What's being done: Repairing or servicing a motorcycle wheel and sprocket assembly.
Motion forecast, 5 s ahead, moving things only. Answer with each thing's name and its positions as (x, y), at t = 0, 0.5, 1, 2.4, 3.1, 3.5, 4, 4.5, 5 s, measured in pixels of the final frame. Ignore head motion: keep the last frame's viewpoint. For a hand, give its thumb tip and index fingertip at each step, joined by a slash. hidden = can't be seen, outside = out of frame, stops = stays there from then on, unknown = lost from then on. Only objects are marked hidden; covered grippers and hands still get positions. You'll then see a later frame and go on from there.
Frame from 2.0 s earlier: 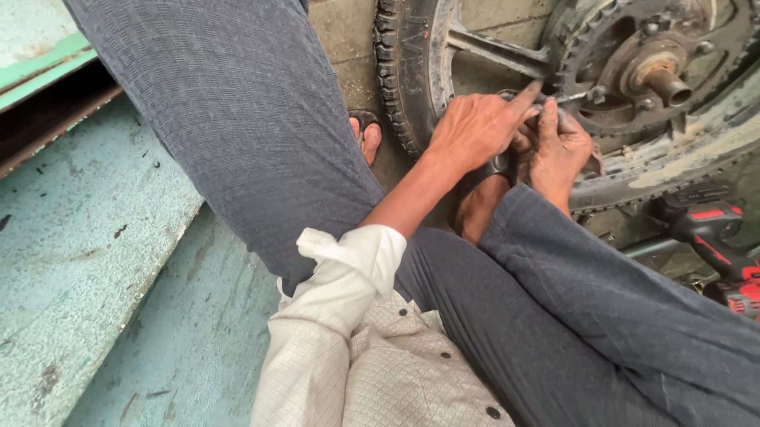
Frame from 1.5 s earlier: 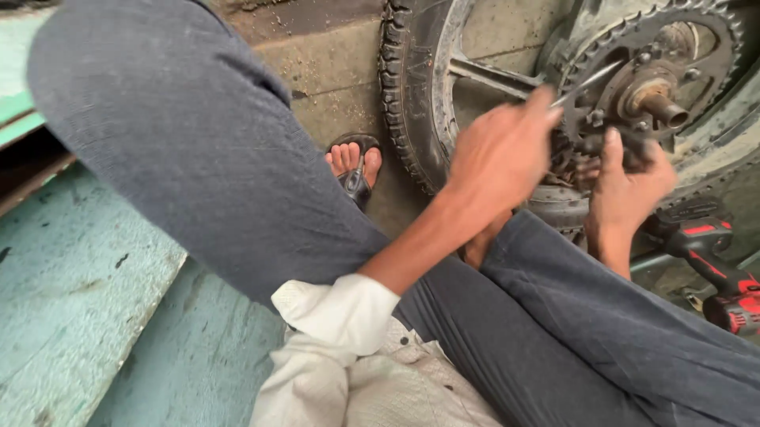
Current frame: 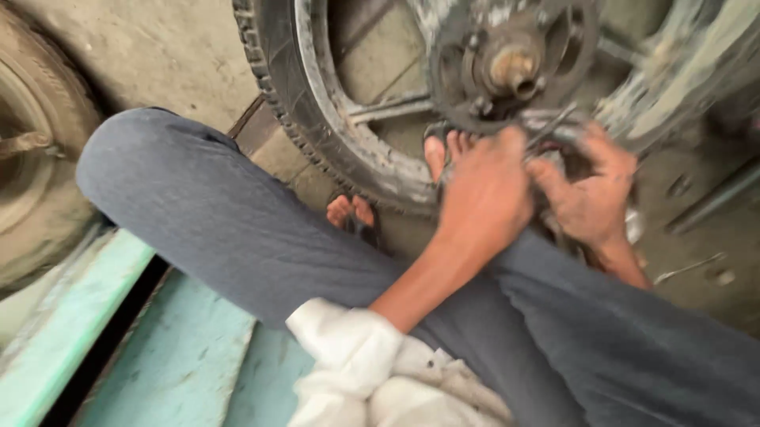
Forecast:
slim metal wrench: (549, 128) (575, 128) (551, 92) (549, 94) (539, 87) (564, 89) (556, 86) (553, 100) (554, 106)
left hand: (519, 173)/(512, 153) (516, 105)/(505, 70) (513, 100)/(504, 82) (515, 105)/(509, 90) (510, 106)/(504, 90) (511, 103)/(506, 84) (514, 109)/(510, 87) stops
right hand: (548, 149)/(553, 122) (575, 130)/(586, 120) (588, 121)/(570, 90) (565, 104)/(564, 98) (608, 52)/(607, 50) (575, 98)/(596, 72) (603, 102)/(578, 76) (562, 113)/(560, 94) (559, 118)/(560, 110)

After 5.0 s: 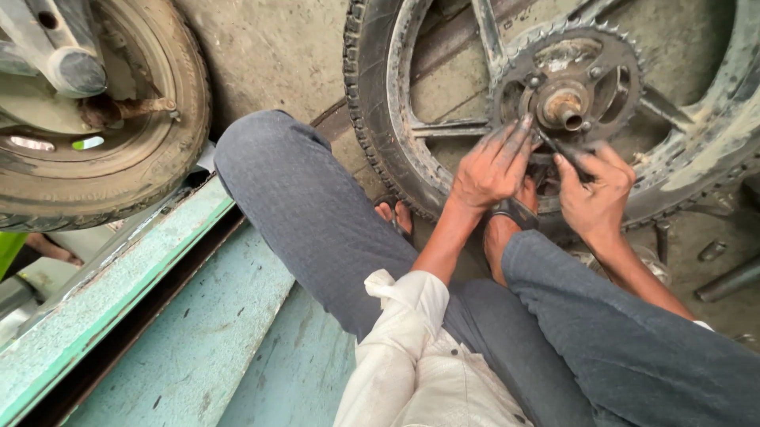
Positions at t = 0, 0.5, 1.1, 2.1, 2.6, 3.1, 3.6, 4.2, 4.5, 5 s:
right hand: (562, 161)/(564, 155) (565, 163)/(564, 150) (543, 172)/(544, 164) (572, 168)/(592, 153) (565, 173)/(581, 163) (564, 160)/(574, 164) (602, 153)/(623, 138) (626, 141)/(662, 122) (604, 152)/(605, 168) (550, 147)/(573, 165)

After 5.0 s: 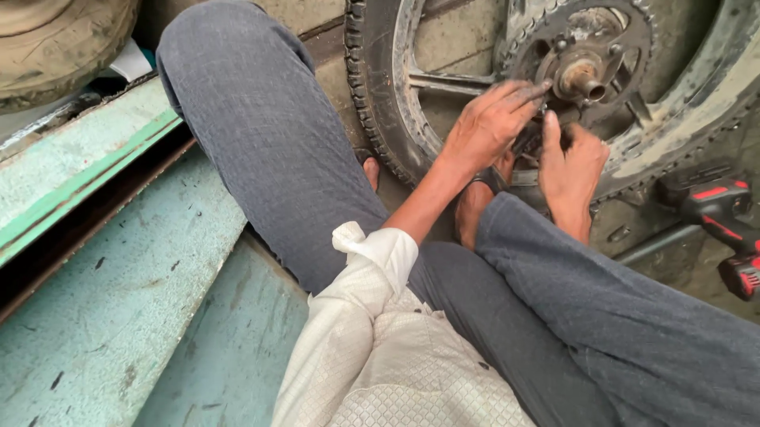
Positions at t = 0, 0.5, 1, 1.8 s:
left hand: (522, 119)/(537, 98) (530, 95)/(520, 64) (534, 91)/(531, 69) (532, 83)/(533, 68)
right hand: (548, 120)/(559, 144) (546, 111)/(567, 114) (545, 99)/(542, 118) (537, 100)/(538, 111)

